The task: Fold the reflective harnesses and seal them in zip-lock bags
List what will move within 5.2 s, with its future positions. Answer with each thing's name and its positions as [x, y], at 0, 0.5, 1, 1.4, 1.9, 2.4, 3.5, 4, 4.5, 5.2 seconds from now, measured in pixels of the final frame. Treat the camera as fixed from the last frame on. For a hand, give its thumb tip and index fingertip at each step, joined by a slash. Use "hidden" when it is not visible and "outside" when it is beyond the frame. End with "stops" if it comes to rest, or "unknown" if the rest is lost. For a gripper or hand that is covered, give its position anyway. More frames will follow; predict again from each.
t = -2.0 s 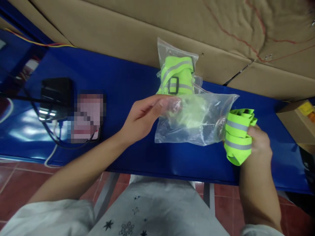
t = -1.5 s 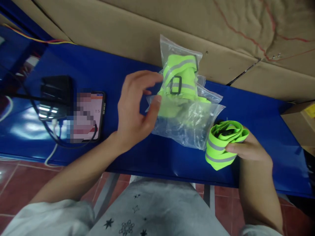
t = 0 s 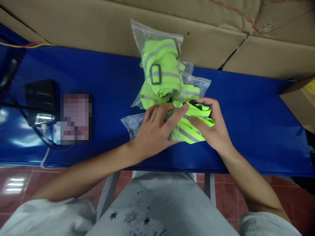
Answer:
neon yellow reflective harness: [193, 123] [190, 121] [187, 118] [188, 116] [184, 119] [186, 129] [183, 141] [181, 138] [180, 145] [180, 139]
clear zip-lock bag: [140, 126] [139, 129] [135, 127] [136, 127] [136, 127] [138, 127] [148, 131] [140, 128] [143, 131] [166, 146]
left hand: [189, 142]/[187, 105] [186, 140]/[188, 109] [190, 139]/[184, 100] [187, 144]/[186, 102] [185, 138]/[184, 104] [182, 141]/[185, 119] [177, 176]/[189, 113] [184, 154]/[187, 112] [183, 164]/[191, 119] [183, 159]/[183, 132]
right hand: [191, 116]/[198, 104] [187, 117]/[197, 104] [181, 138]/[190, 101] [183, 123]/[197, 105] [177, 134]/[185, 101] [179, 140]/[178, 121] [184, 148]/[186, 131] [179, 148]/[174, 136] [178, 156]/[175, 146] [180, 143]/[174, 138]

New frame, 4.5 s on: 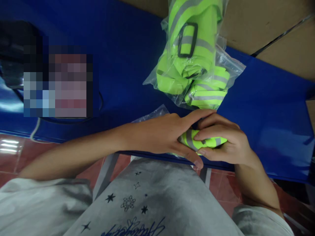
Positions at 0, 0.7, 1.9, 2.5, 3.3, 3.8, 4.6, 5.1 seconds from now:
neon yellow reflective harness: [201, 140] [202, 133] [199, 127] [175, 153] [180, 142] [185, 144] stops
clear zip-lock bag: [157, 117] [182, 138] [182, 135] [174, 152] [182, 138] [186, 139] stops
left hand: [202, 162]/[218, 112] [206, 158]/[203, 125] [214, 112]/[209, 101] [211, 135]/[223, 116] unknown
right hand: [196, 152]/[196, 141] [201, 138]/[198, 131] [216, 125]/[214, 107] [190, 165]/[185, 148] [206, 145]/[208, 144] [205, 132]/[208, 123] [211, 127]/[216, 125] [212, 128]/[224, 131]

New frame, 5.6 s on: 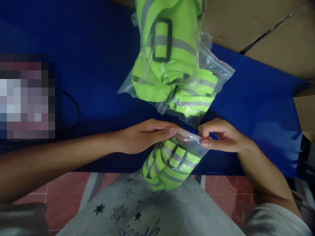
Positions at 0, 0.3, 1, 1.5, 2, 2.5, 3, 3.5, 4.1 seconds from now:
neon yellow reflective harness: [170, 164] [170, 168] [170, 170] [172, 171] [183, 164] [181, 169] [178, 163] [175, 165] [174, 167]
clear zip-lock bag: [172, 158] [171, 163] [171, 166] [173, 167] [183, 160] [181, 166] [178, 158] [176, 161] [175, 163]
left hand: [180, 132]/[193, 136] [179, 137]/[195, 141] [182, 144]/[186, 151] [181, 142]/[179, 153] [180, 139]/[179, 136] [183, 143]/[177, 142] [174, 132]/[171, 134] [180, 145]/[182, 139] [180, 145]/[182, 141]
right hand: [199, 146]/[211, 145] [196, 154]/[205, 148] [191, 151]/[205, 152] [190, 156]/[203, 151] [198, 153]/[213, 145] [187, 146]/[190, 142] [193, 145]/[195, 140] [193, 140]/[195, 138] [188, 141]/[191, 139]

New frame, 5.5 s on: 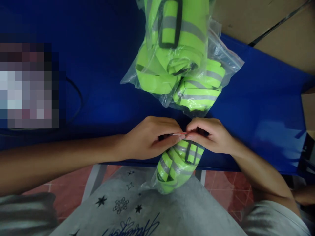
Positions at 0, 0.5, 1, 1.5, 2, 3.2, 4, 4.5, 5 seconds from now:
neon yellow reflective harness: [178, 165] [179, 164] [179, 166] [179, 166] [179, 164] [179, 164] [182, 160] [182, 98] hidden
clear zip-lock bag: [177, 163] [178, 162] [178, 163] [178, 164] [178, 162] [178, 162] [181, 157] [188, 84] hidden
left hand: [184, 138]/[182, 142] [184, 134]/[182, 138] [184, 138]/[187, 133] [182, 135]/[183, 136] [185, 132]/[184, 133] [182, 136]/[186, 138] [185, 147]/[190, 126] [172, 133]/[174, 52] unknown
right hand: [186, 138]/[187, 135] [189, 141]/[195, 139] [189, 141]/[196, 141] [184, 140]/[186, 138] [187, 138]/[190, 136] [191, 139]/[191, 139] [194, 133]/[194, 131] [246, 105]/[232, 107] [234, 99]/[221, 101]

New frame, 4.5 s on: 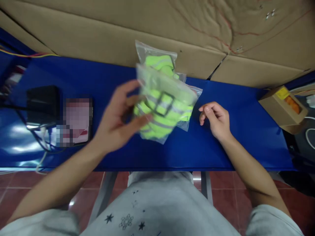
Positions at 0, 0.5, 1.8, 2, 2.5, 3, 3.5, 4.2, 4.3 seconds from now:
neon yellow reflective harness: [161, 110] hidden [124, 80] stops
clear zip-lock bag: [163, 104] hidden [122, 78] stops
neon yellow reflective harness: [159, 64] [159, 64] [171, 115] [168, 121] [163, 120] [162, 120] [163, 121] [165, 119] [169, 119]
clear zip-lock bag: [157, 58] [157, 58] [177, 116] [171, 123] [167, 122] [167, 123] [167, 122] [172, 119] [174, 120]
right hand: [203, 110]/[199, 113] [199, 109]/[196, 112] [192, 125]/[191, 120] [183, 136]/[188, 131] [181, 145]/[181, 144] [183, 143]/[182, 142] [182, 144]/[182, 142] [194, 120]/[197, 124] [192, 120]/[198, 122]

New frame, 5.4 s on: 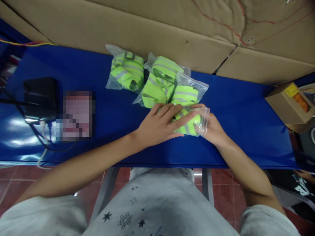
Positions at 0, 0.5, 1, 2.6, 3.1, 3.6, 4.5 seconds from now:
neon yellow reflective harness: [186, 121] [220, 94] [203, 114] [252, 116] [250, 116] [217, 113] [219, 116]
clear zip-lock bag: [188, 121] [151, 46] [134, 54] stops
left hand: [182, 134]/[193, 113] [163, 89]/[134, 28] [195, 126]/[205, 108] [188, 146]/[193, 140] [193, 157]/[204, 150] [182, 148]/[189, 138] [182, 143]/[183, 140]
right hand: [188, 128]/[189, 118] [233, 89]/[225, 88] [233, 97]/[195, 107] unknown

